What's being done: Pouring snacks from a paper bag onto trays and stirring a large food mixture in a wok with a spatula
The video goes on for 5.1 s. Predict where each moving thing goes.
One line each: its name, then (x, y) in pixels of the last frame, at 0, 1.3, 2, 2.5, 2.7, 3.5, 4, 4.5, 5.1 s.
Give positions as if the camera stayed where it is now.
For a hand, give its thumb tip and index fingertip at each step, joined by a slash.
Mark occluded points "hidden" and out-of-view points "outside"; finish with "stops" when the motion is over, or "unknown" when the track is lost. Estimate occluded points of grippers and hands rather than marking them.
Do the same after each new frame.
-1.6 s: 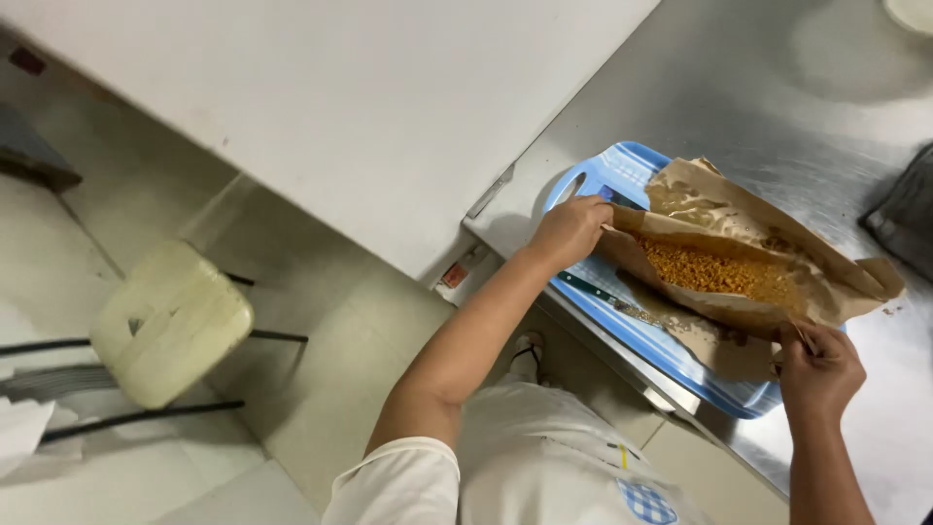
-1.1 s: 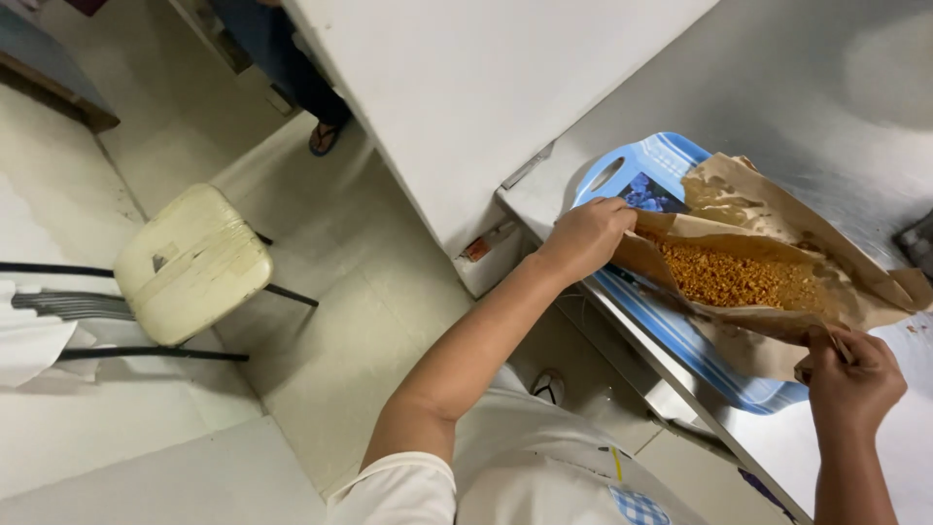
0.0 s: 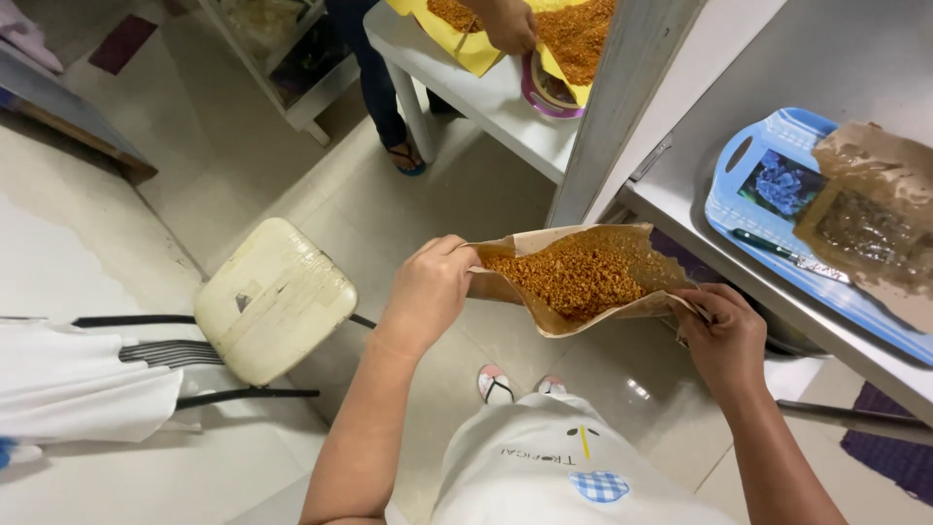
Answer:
brown paper sheet for fried bits: (576, 280) (577, 295) (756, 321) (855, 319) (871, 277) (899, 216) (889, 234) stops
left hand: (458, 266)/(473, 266) (475, 231)/(477, 237) (639, 252)/(645, 265) (732, 252)/(753, 253) (764, 219)/(774, 219) (765, 187)/(793, 169) (642, 277)/(652, 261) (598, 286)/(601, 277) (511, 306)/(516, 298)
right hand: (679, 308)/(676, 293) (656, 369)/(666, 361) (855, 404)/(865, 391) outside outside outside outside/(932, 333) (825, 398)/(831, 384) (664, 399)/(677, 389)

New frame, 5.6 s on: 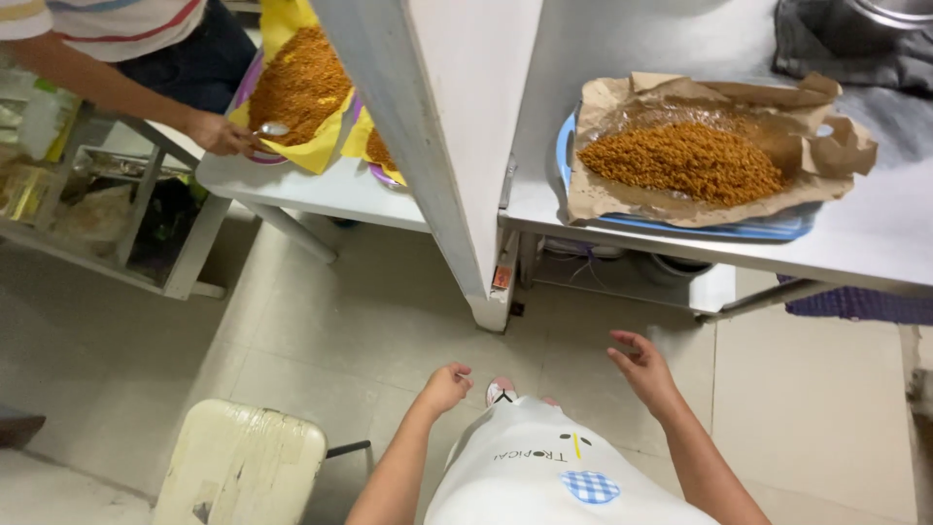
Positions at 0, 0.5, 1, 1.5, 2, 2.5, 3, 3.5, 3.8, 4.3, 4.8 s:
yellow paper sheet: (299, 90) (299, 90) (299, 90) (299, 90) (299, 90) (299, 90) (299, 90) (241, 25) (251, 28) (271, 26) (286, 30)
metal spoon: (268, 131) (268, 131) (268, 131) (268, 131) (268, 131) (268, 131) (289, 118) (230, 98) (251, 92) (259, 80) (244, 83)
left hand: (473, 380)/(473, 368) (489, 368)/(490, 359) (472, 338)/(473, 332) (330, 247)/(324, 237) (281, 178)/(269, 166) (271, 148)/(275, 147) (272, 142)/(274, 139) (228, 133)/(223, 143) (248, 132)/(239, 134) (259, 125)/(244, 128) (248, 127)/(238, 130)
right hand: (607, 350)/(612, 331) (620, 373)/(626, 358) (616, 372)/(614, 364) (462, 345)/(464, 334) (341, 239)/(345, 229) (316, 155)/(343, 145) (327, 135)/(355, 128) (267, 110)/(267, 98) (274, 107)/(275, 96) (277, 103)/(282, 99) (278, 69)/(270, 67)

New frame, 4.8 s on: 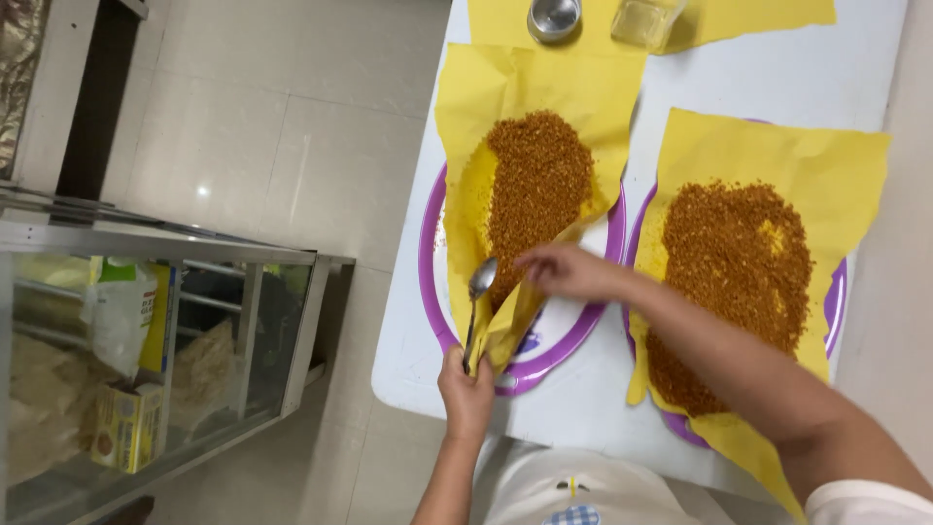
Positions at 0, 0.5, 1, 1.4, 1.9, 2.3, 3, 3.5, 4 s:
yellow paper sheet: (532, 190) (535, 183) (531, 203) (518, 213) (588, 198) (696, 194) (763, 206) (837, 197) (858, 114)
metal spoon: (477, 299) (493, 325) (467, 330) (413, 323) (409, 237) (887, 176) outside outside outside
left hand: (480, 358)/(471, 371) (471, 368)/(466, 382) (449, 372)/(447, 391) (395, 375)/(395, 391) (369, 299)/(344, 344) (644, 221)/(668, 237) outside outside outside
right hand: (542, 287)/(515, 266) (552, 99)/(574, 27) (535, 89)/(540, 86) (580, 104)/(576, 92) (725, 132)/(715, 132) (807, 205)/(798, 202) (817, 228)/(817, 221) (837, 239)/(839, 228) (919, 205)/(930, 204)

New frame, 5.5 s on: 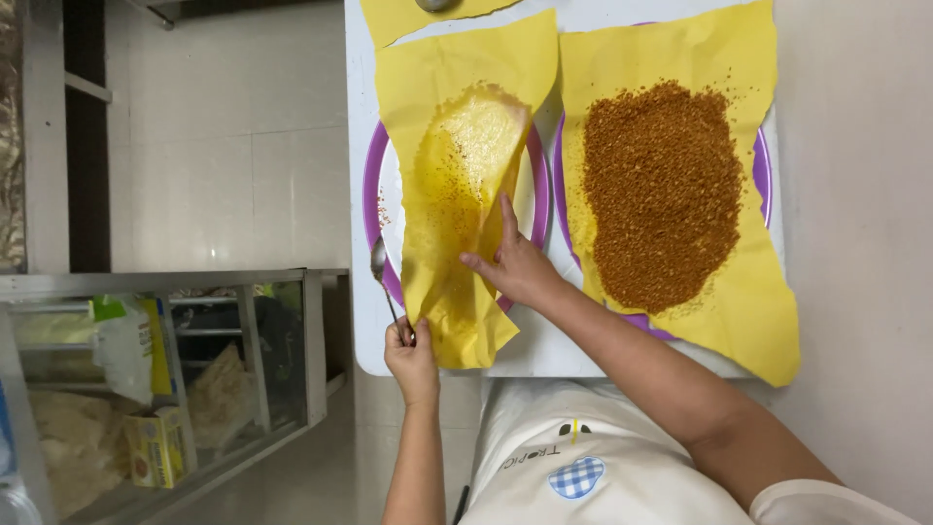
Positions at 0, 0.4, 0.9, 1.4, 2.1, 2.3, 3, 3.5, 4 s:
yellow paper sheet: (459, 182) (445, 188) (451, 212) stops
metal spoon: (386, 287) (342, 291) (410, 279) (444, 291) stops
left hand: (420, 320)/(410, 334) (385, 315)/(378, 327) (396, 315)/(390, 321) (514, 369)/(489, 356) outside outside outside outside outside
right hand: (457, 258)/(502, 200) (512, 281)/(522, 222) (573, 372)/(588, 338) outside outside outside outside outside outside

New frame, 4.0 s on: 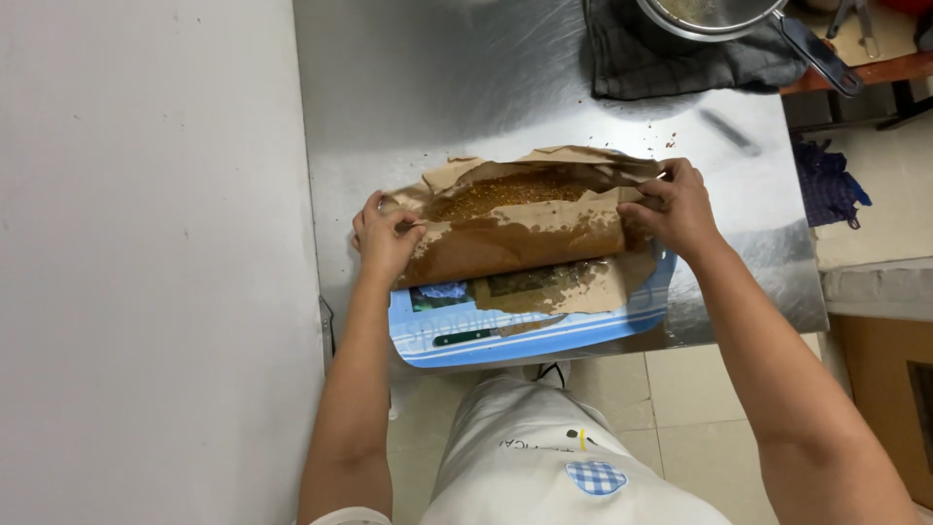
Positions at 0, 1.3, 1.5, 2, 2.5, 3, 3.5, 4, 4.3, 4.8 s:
brown paper sheet for fried bits: (518, 230) (527, 255) (524, 252) (523, 255) (519, 341) outside outside outside outside outside
metal spoon: (13, 357) (13, 357) (13, 357) (13, 357) (13, 357) (13, 357) (13, 357) (13, 357) (13, 357) (30, 326)
left hand: (425, 233)/(417, 225) (419, 284)/(420, 284) (417, 282)/(418, 280) (412, 274)/(412, 268) (389, 415)/(391, 408) outside outside outside outside (56, 350)/(54, 344)
right hand: (621, 209)/(638, 195) (608, 219)/(614, 205) (608, 211)/(608, 199) (626, 215)/(622, 208) (643, 247)/(636, 234) (429, 504)/(415, 497) outside outside outside outside

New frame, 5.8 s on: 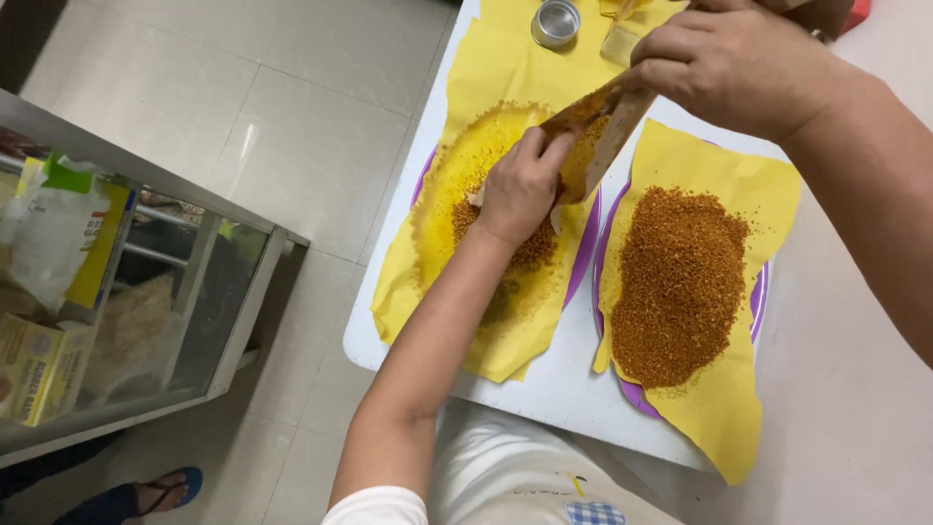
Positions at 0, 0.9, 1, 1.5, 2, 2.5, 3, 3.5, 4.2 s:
brown paper sheet for fried bits: (601, 128) (587, 122) (594, 121) (622, 130) (643, 108) (636, 83) (627, 103) (652, 79) (697, 108)
metal spoon: hidden hidden hidden (616, 138) (615, 108) (664, 68) (573, 140) (593, 156) (615, 151)
left hand: (550, 151)/(572, 130) (536, 165)/(563, 145) (548, 179)/(563, 159) (583, 185)/(593, 166) (583, 169)/(597, 140) (604, 140)/(627, 103) (534, 179)/(547, 162) (568, 211)/(574, 184) (583, 211)/(592, 184)
right hand: (654, 79)/(624, 77) (661, 78)/(637, 71) (655, 82)/(644, 78) (692, 94)/(678, 96) (704, 109)/(715, 95) (672, 135)/(677, 117) (692, 96)/(679, 97) (727, 85)/(721, 83) (812, 89)/(794, 104)

